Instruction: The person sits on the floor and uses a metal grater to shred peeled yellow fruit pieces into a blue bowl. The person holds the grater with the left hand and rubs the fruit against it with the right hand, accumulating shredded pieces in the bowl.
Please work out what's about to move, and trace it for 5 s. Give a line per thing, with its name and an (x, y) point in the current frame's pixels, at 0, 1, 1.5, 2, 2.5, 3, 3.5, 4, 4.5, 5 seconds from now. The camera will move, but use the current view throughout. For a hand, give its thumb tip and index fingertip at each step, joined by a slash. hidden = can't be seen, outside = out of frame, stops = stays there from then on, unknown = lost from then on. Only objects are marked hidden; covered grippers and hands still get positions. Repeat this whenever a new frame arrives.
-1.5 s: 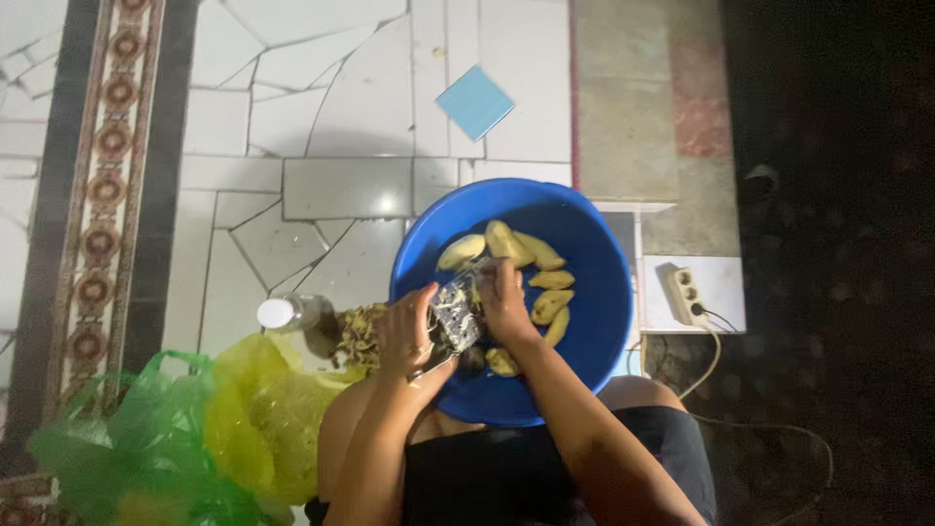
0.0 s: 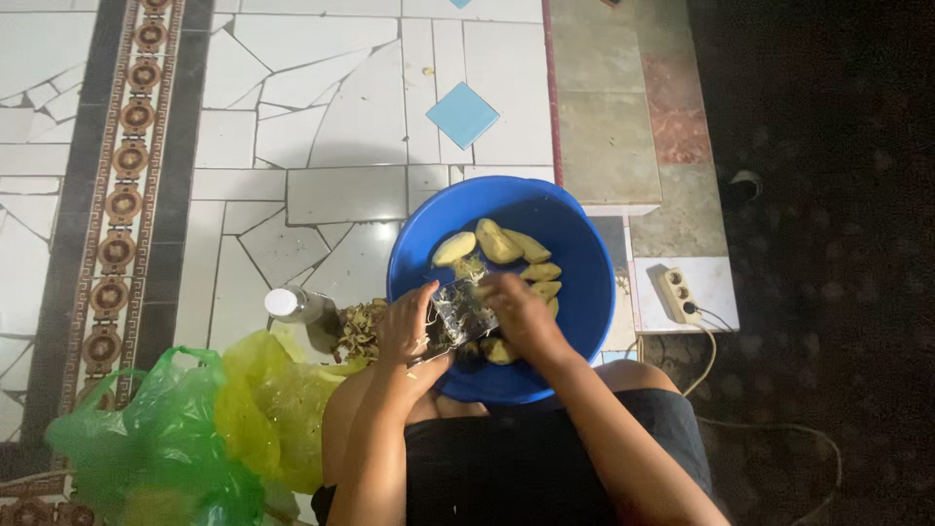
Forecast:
long peeled yellow fruit piece: (488, 289) (492, 293) (478, 299) (450, 322) (452, 312) (476, 297) (478, 290) (475, 294) (527, 299) (491, 292)
right hand: (491, 300)/(482, 285) (500, 311)/(495, 281) (501, 315)/(491, 294) (475, 316)/(461, 300) (487, 327)/(463, 301) (486, 306)/(473, 286) (487, 297)/(474, 283) (489, 308)/(483, 292) (543, 302)/(552, 280) (495, 303)/(492, 287)

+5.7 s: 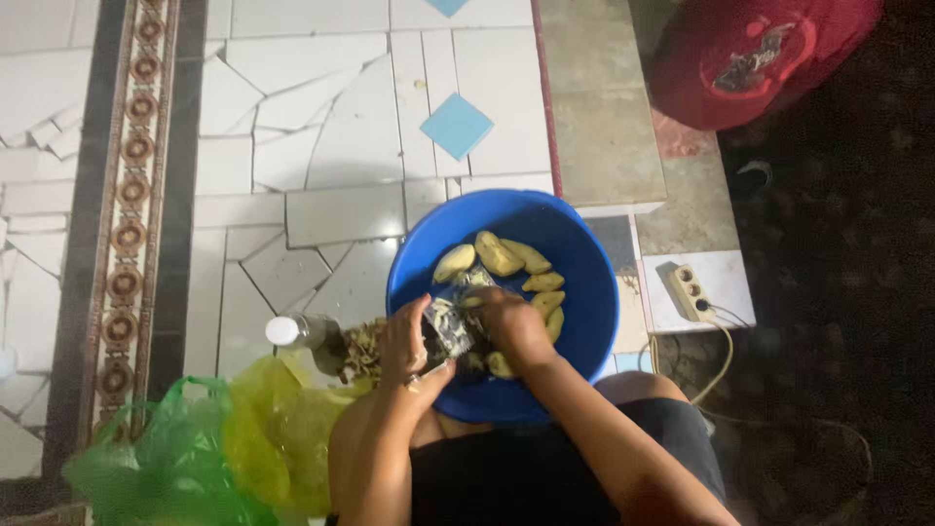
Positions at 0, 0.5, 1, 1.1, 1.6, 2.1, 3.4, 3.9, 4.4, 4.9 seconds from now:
long peeled yellow fruit piece: (478, 301) (495, 308) (477, 304) (472, 313) (468, 338) (464, 337) (492, 308) (532, 331) (533, 328) (526, 318)
right hand: (510, 311)/(503, 300) (502, 319)/(498, 298) (486, 309)/(479, 294) (498, 324)/(494, 312) (489, 345)/(474, 326) (487, 341)/(474, 327) (504, 314)/(493, 302) (542, 334)/(535, 323) (549, 328)/(536, 318) (541, 319)/(542, 308)

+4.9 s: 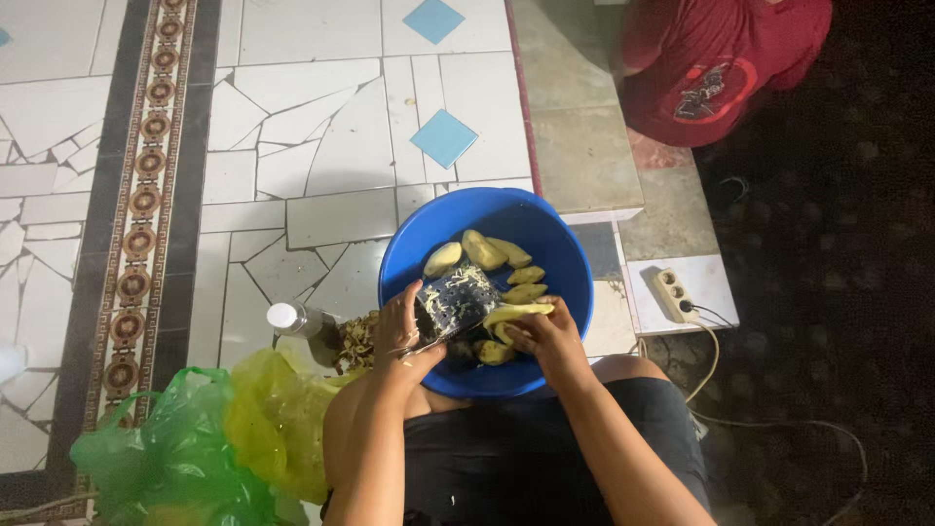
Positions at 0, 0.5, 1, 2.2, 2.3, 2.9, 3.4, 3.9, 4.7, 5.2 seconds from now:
metal box grater: (454, 304) (453, 307) (454, 315) (453, 311) (453, 324) (456, 319) (463, 310) (446, 312) stops
long peeled yellow fruit piece: (517, 311) (476, 302) (483, 291) (453, 312) (483, 304) (470, 325) (431, 334) (444, 301) (433, 310) (471, 305)
left hand: (441, 339)/(418, 281) (441, 345)/(422, 284) (447, 342)/(427, 289) (444, 340)/(424, 291) (446, 337)/(428, 293) (447, 340)/(425, 292) (443, 360)/(422, 301) (441, 331)/(422, 290) stops
right hand: (531, 312)/(532, 302) (483, 304)/(481, 290) (491, 295)/(481, 275) (490, 328)/(479, 308) (485, 308)/(477, 286) (492, 339)/(478, 318) (465, 337)/(450, 316) (468, 314)/(456, 301) (467, 318)/(452, 304) (489, 317)/(472, 296)

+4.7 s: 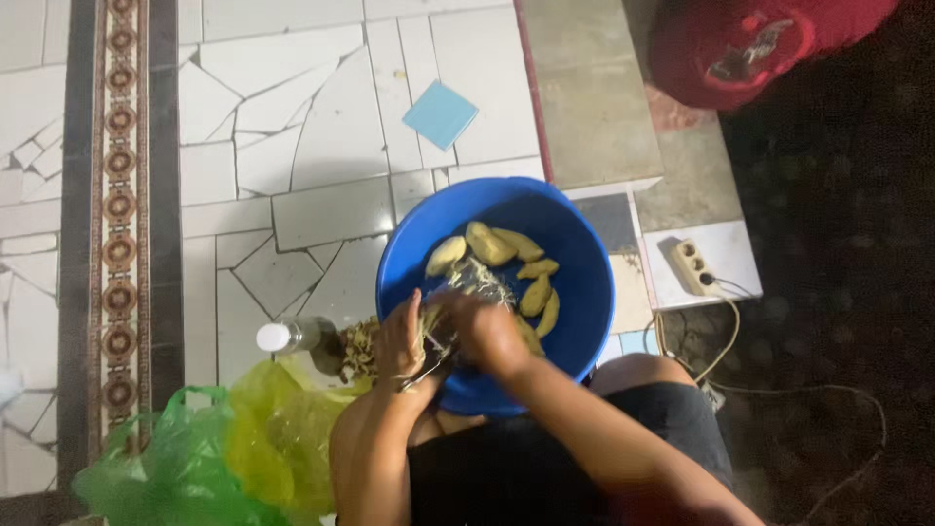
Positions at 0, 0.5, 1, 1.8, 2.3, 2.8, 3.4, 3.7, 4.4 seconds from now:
metal box grater: (450, 316) (451, 323) (450, 322) (459, 322) (459, 301) (446, 301) (418, 294) (400, 292) (407, 288)
long peeled yellow fruit piece: (434, 314) (473, 305) (474, 299) (486, 296) (510, 279) (541, 301) (546, 308) (531, 297) hidden
left hand: (448, 349)/(417, 296) (444, 346)/(420, 294) (444, 340)/(420, 290) (447, 341)/(426, 287) (466, 339)/(438, 279) (454, 319)/(428, 264) (393, 319)/(329, 290) (377, 329)/(313, 309) (408, 318)/(334, 300)
right hand: (470, 320)/(454, 306) (493, 317)/(474, 295) (486, 316)/(472, 285) (494, 289)/(479, 274) (501, 283)/(495, 271) (555, 296)/(549, 285) (556, 292)/(539, 293) (519, 305)/(528, 293) (509, 309)/(507, 281)

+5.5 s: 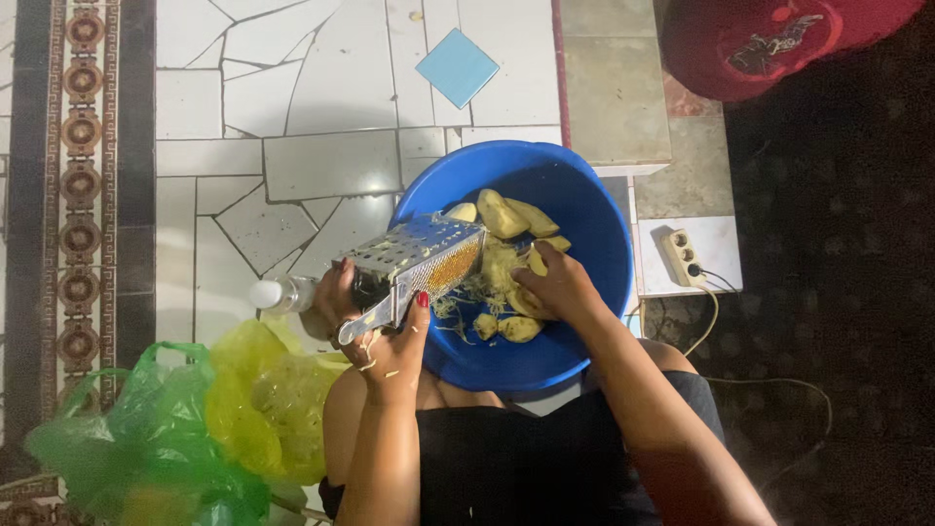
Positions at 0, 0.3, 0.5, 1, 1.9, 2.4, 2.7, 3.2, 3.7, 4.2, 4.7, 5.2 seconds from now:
metal box grater: (416, 263) (427, 275) (438, 287) (448, 297) (457, 300) (444, 299) (448, 308) (459, 302) (462, 295) (445, 311) stops
long peeled yellow fruit piece: (536, 263) (537, 280) (521, 265) (449, 296) (427, 320) (440, 290) (441, 295) (415, 310) (426, 310) (471, 297) (474, 296) (448, 294)
left hand: (425, 295)/(352, 262) (449, 306)/(391, 261) (447, 314)/(413, 263) (451, 337)/(417, 270) (450, 351)/(416, 284) (449, 336)/(414, 277) (455, 348)/(421, 282) (453, 340)/(422, 285) (452, 347)/(418, 281) (442, 337)/(412, 290) (451, 328)/(413, 285) (434, 324)/(414, 276)
right hand: (515, 271)/(536, 245) (540, 269)/(525, 255) (514, 276)/(511, 251) (465, 305)/(450, 288) (462, 318)/(448, 302) (462, 312)/(449, 295) (465, 298)/(452, 289) (452, 312)/(440, 297) (462, 318)/(449, 300) (473, 305)/(465, 298) (482, 305)/(475, 292) (472, 301)/(469, 287)

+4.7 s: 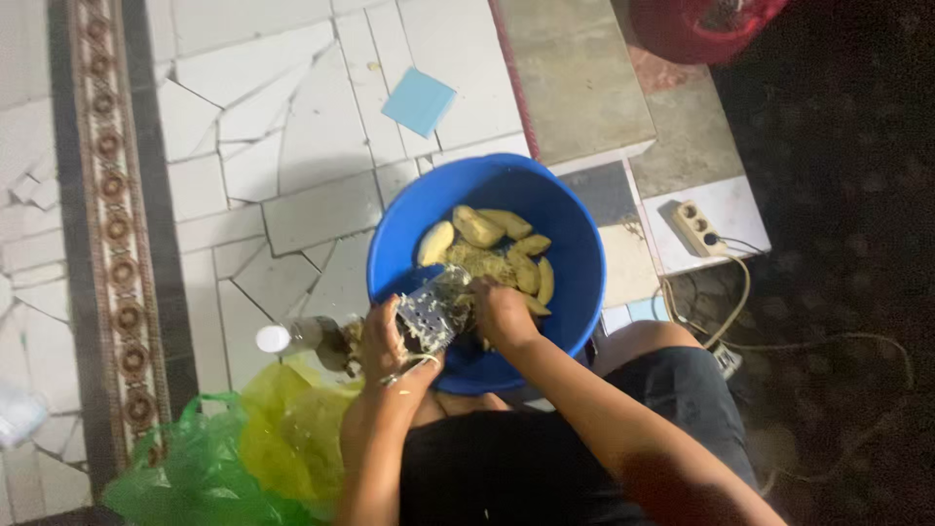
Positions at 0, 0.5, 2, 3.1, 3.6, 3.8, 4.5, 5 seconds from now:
metal box grater: (434, 311) (429, 309) (434, 308) (437, 289) (433, 297) (430, 298) (434, 293) (438, 291)
long peeled yellow fruit piece: (470, 300) (448, 302) (462, 294) (432, 307) (475, 273) (469, 276) (460, 290) (476, 258)
left hand: (441, 330)/(394, 293) (425, 328)/(393, 285) (433, 331)/(397, 285) (446, 333)/(397, 280) (444, 325)/(397, 275) stops
right hand: (479, 307)/(471, 295) (471, 305)/(468, 292) (466, 289)/(454, 280) (466, 302)/(450, 296) (486, 279)/(476, 268) (474, 276)/(476, 264) (473, 281)/(462, 269) (468, 264)/(464, 252)

